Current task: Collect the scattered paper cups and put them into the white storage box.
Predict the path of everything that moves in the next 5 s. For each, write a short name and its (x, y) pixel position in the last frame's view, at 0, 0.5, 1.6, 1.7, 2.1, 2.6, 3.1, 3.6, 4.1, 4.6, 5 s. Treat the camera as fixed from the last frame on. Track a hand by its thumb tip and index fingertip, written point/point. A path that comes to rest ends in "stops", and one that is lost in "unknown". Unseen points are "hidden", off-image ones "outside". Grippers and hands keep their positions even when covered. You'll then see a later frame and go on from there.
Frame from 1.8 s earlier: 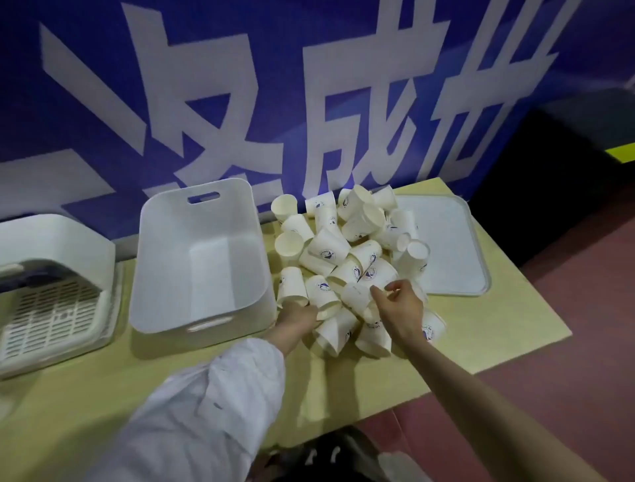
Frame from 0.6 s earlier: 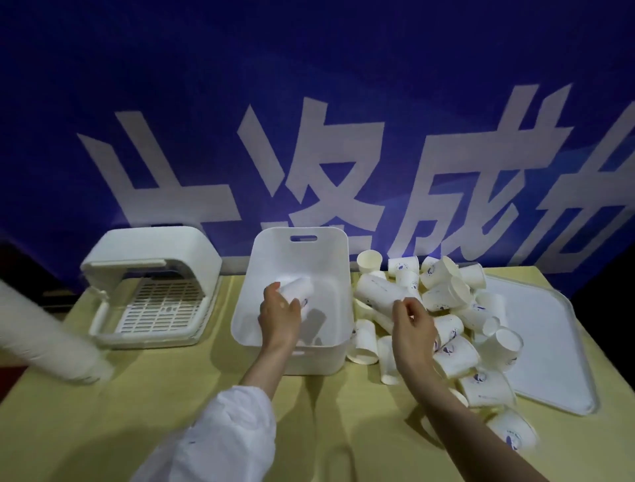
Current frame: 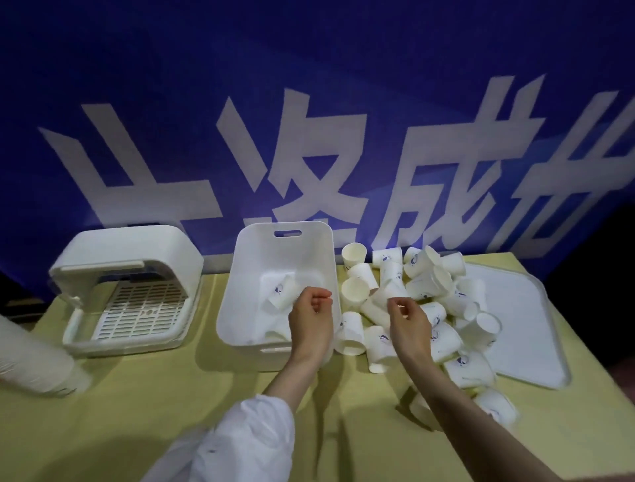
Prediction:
white paper cup: (380, 348) (382, 346) (350, 274) (311, 280) (279, 306) stops
white paper cup: (425, 409) (437, 395) (419, 329) (396, 310) (354, 293) (314, 276) stops
white paper cup: (469, 370) (469, 370) (469, 370) (469, 370) (469, 370) (469, 370) (485, 382) (471, 375) (426, 302) (281, 310) (280, 322)
white paper cup: (495, 407) (495, 407) (495, 407) (495, 407) (495, 407) (495, 407) (495, 407) (516, 413) (478, 347) (332, 279) (314, 283)
left hand: (323, 300)/(331, 296) (384, 366)/(391, 356) (352, 305)/(341, 272) (315, 303)/(310, 278) (288, 313)/(292, 301) (402, 340)/(410, 329) (467, 398)/(483, 387) (477, 405)/(484, 397) (441, 345)/(452, 320) (270, 318)/(281, 303) (298, 308)/(310, 295)
right hand: (393, 299)/(390, 300) (427, 400)/(450, 382) (444, 331)/(431, 316) (420, 311)/(406, 295) (351, 287)/(355, 265) (477, 367)/(494, 348) (532, 443)/(543, 426) (515, 417)/(515, 426) (490, 347)/(487, 349) (346, 273)/(347, 268) (354, 289)/(365, 272)

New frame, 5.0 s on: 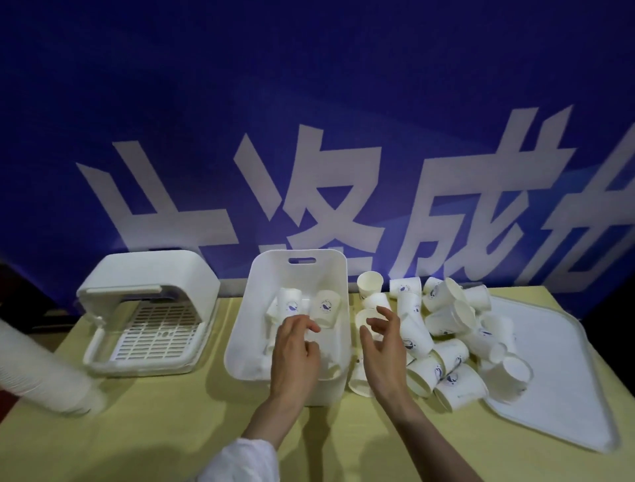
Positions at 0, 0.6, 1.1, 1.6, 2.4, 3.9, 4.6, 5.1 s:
white paper cup: (291, 354) (290, 372) stops
white paper cup: (325, 315) (305, 318) (305, 318) (305, 318) (305, 318) (305, 318) hidden hidden
white paper cup: (360, 378) (364, 370) (363, 362) (372, 317) hidden (271, 361) stops
white paper cup: (425, 374) (422, 370) (429, 371) (426, 355) (314, 341) hidden hidden hidden
white paper cup: (415, 336) (415, 336) (415, 336) (415, 336) (415, 336) (412, 328) (301, 334) (301, 334)
white paper cup: (450, 355) (450, 355) (450, 355) (450, 355) (450, 355) (438, 347) (326, 297) (324, 332)
left hand: (305, 344)/(317, 331) (392, 390)/(380, 356) (384, 382)/(370, 363) (388, 350)/(380, 320) (296, 349)/(294, 327) (408, 322)/(415, 318) (286, 324)/(286, 313) (360, 339)/(370, 328)
right hand: (364, 326)/(376, 308) (422, 390)/(434, 367) (420, 391)/(434, 366) (442, 369)/(438, 359) (352, 338)/(365, 316) (441, 367)/(453, 344) (342, 310)/(337, 289) (403, 376)/(399, 358)

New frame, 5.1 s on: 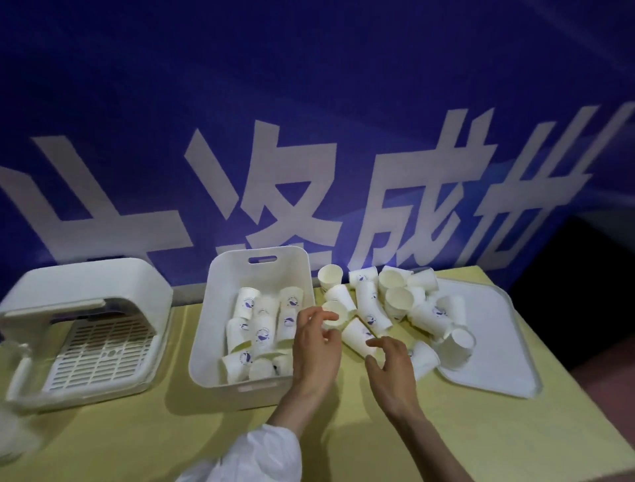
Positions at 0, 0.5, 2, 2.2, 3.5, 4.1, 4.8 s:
white paper cup: (359, 338) (370, 332) (261, 320) hidden hidden hidden hidden
white paper cup: (422, 359) (417, 360) (298, 280) (251, 291) stops
white paper cup: (334, 315) (334, 315) hidden hidden (330, 310) (319, 273) (333, 284)
white paper cup: (398, 302) (398, 302) (398, 302) (398, 302) (405, 295) (392, 285) (413, 325)
left hand: (330, 329)/(338, 317) (373, 341)/(356, 324) (265, 337)/(248, 314) (253, 337)/(239, 313) (356, 318)/(347, 318) (344, 291)/(331, 273) (357, 302)/(345, 286)
right hand: (371, 359)/(367, 342) (422, 364)/(429, 344) (325, 277)/(318, 276) (302, 286)/(305, 267) (394, 317)/(393, 308) (402, 293)/(393, 285) (405, 344)/(399, 335)

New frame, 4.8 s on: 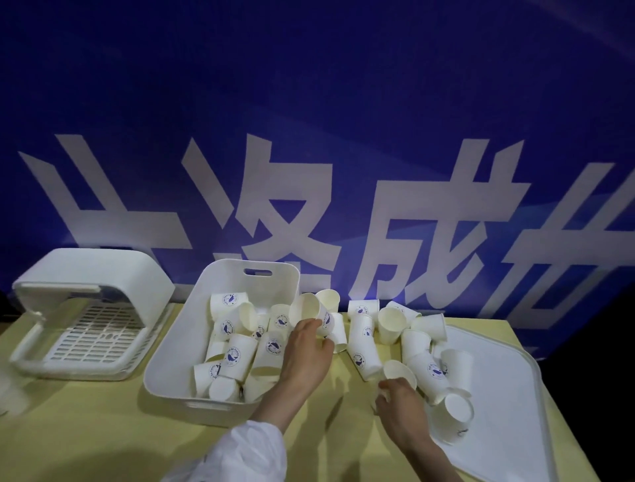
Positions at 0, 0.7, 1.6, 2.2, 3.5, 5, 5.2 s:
white paper cup: (311, 313) (311, 320) (207, 358) (214, 382) stops
white paper cup: (398, 378) (392, 369) (244, 320) hidden hidden hidden hidden
white paper cup: hidden hidden (374, 391) (377, 382) (378, 329) (283, 295) (283, 295)
white paper cup: (365, 360) (365, 360) (365, 360) (365, 360) (308, 300) hidden hidden
left hand: (326, 338)/(321, 317) (330, 345)/(324, 326) (200, 359)/(195, 344) (315, 350)/(326, 337) (335, 323)/(331, 304) (355, 333)/(348, 332) (351, 339)/(345, 335)
right hand: (382, 398)/(380, 384) (398, 400)/(398, 390) (268, 317)/(268, 305) (367, 377)/(365, 369) (378, 340)/(379, 337) (393, 345)/(387, 322) (390, 347)/(387, 325)

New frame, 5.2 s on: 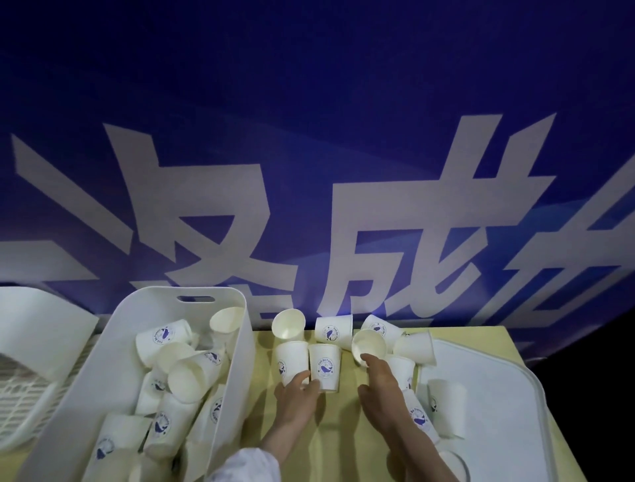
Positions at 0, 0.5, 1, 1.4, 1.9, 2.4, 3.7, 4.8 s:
white paper cup: (293, 362) (257, 338) (113, 404) hidden hidden hidden hidden hidden
white paper cup: (369, 348) (338, 345) (216, 308) (190, 318) stops
white paper cup: (324, 367) (324, 367) (324, 367) (324, 367) (321, 368) (314, 364) (71, 456) (71, 456)
white paper cup: (419, 417) (419, 417) (419, 417) (419, 417) (393, 417) (388, 414) hidden hidden
white paper cup: (401, 371) (401, 371) (401, 371) (401, 371) (401, 371) (401, 371) (401, 371) (374, 370)
left hand: (316, 382)/(311, 371) (295, 381)/(284, 346) (116, 399)/(116, 369) (217, 404)/(230, 378) (326, 395)/(330, 373) (338, 399)/(338, 382) (159, 443)/(160, 420) (310, 358)/(306, 352)
right hand: (366, 389)/(363, 357) (345, 385)/(339, 373) (203, 383)/(191, 331) (321, 417)/(316, 388) (395, 462)/(406, 427) (394, 448)/(405, 422) (241, 425)/(272, 373) (358, 386)/(382, 380)

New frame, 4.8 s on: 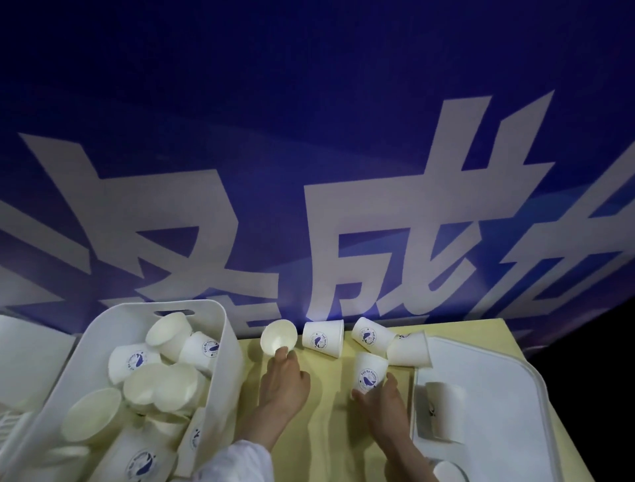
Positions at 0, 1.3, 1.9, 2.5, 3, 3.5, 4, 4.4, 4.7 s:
white paper cup: (279, 340) (141, 385) (157, 390) stops
white paper cup: (369, 374) hidden (133, 465) (133, 465) (133, 465) hidden hidden hidden hidden
white paper cup: outside outside outside (441, 460) (378, 449) (152, 456) (157, 455) stops
white paper cup: (446, 411) (446, 411) (446, 411) (442, 402) (429, 412) (248, 380) (189, 342) stops
left hand: (299, 369)/(295, 362) (52, 481)/(74, 470) (441, 477)/(417, 425) (462, 479)/(452, 436) (377, 428)/(366, 398) outside/(42, 450) (137, 468)/(124, 432) (304, 377)/(295, 337) (326, 355)/(325, 311)
right hand: (351, 394)/(376, 385) (162, 440)/(210, 369) (457, 447)/(484, 422) (435, 412)/(457, 412) (425, 435)/(440, 420) (207, 453)/(245, 401) (221, 409)/(257, 361) (387, 396)/(402, 369) (422, 376)/(440, 357)

